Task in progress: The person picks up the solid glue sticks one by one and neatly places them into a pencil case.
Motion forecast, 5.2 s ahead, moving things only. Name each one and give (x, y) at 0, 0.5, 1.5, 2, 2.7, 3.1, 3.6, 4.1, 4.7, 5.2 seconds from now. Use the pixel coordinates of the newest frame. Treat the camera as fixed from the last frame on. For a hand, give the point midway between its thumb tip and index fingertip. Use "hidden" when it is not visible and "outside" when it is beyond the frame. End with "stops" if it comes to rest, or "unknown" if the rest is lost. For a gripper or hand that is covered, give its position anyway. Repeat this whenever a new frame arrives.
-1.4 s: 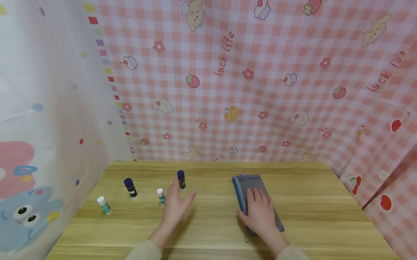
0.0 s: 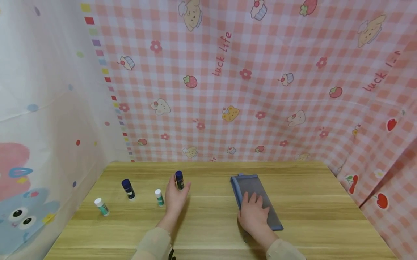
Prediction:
dark blue glue stick: (180, 181) (179, 180) (179, 180) (182, 181) (203, 186) (213, 189) (226, 195) (234, 196) (236, 198) hidden
left hand: (182, 176) (181, 176) (181, 176) (185, 177) (204, 179) (213, 182) (225, 186) (233, 188) stops
right hand: (241, 199) (243, 200) (245, 195) (245, 194) (244, 193) (244, 192) stops

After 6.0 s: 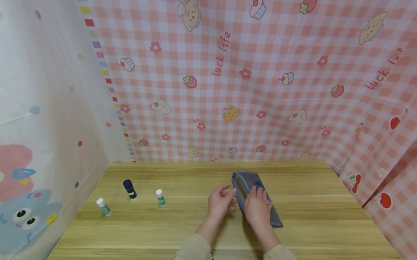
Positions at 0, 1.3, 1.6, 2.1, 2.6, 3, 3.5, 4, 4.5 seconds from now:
left hand: (231, 185) (194, 172) (184, 169) (170, 167) (152, 171) (141, 177) (130, 183) stops

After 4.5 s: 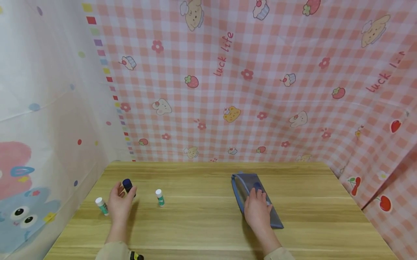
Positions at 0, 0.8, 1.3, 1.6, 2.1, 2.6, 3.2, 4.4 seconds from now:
dark blue glue stick: (130, 188) (129, 189) (129, 189) (131, 190) (133, 189) (136, 181) (141, 176) (184, 185)
left hand: (130, 182) (128, 182) (130, 183) (132, 183) (133, 182) (136, 173) (143, 168) (185, 176)

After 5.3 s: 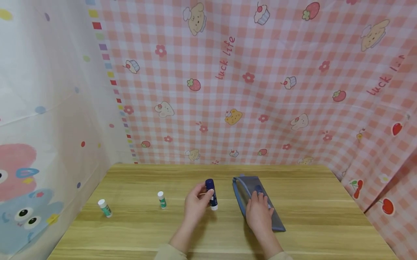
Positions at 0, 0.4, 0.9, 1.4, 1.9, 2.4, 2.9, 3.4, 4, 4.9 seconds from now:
dark blue glue stick: (212, 194) (220, 199) (225, 204) (229, 205) (235, 203) (239, 202) (240, 201) (249, 196) hidden hidden
left hand: (210, 184) (217, 188) (223, 192) (227, 193) (233, 191) (236, 189) (237, 189) (238, 191) (239, 191) (226, 193)

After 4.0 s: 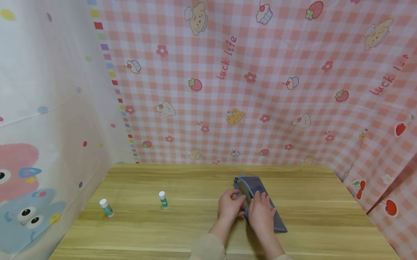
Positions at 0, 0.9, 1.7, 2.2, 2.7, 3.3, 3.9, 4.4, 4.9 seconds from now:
left hand: (240, 191) (228, 194) (217, 189) (206, 188) (193, 190) (170, 189) (158, 189) (158, 190) (161, 189)

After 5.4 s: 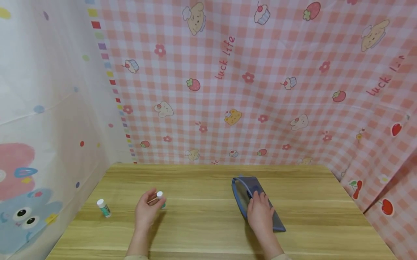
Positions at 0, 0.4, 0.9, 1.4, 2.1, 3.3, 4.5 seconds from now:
green glue stick with white cap: (162, 200) (161, 200) (162, 200) (165, 202) (180, 198) (220, 198) (240, 203)
left hand: (161, 191) (162, 193) (162, 194) (166, 194) (182, 189) (219, 189) (238, 193)

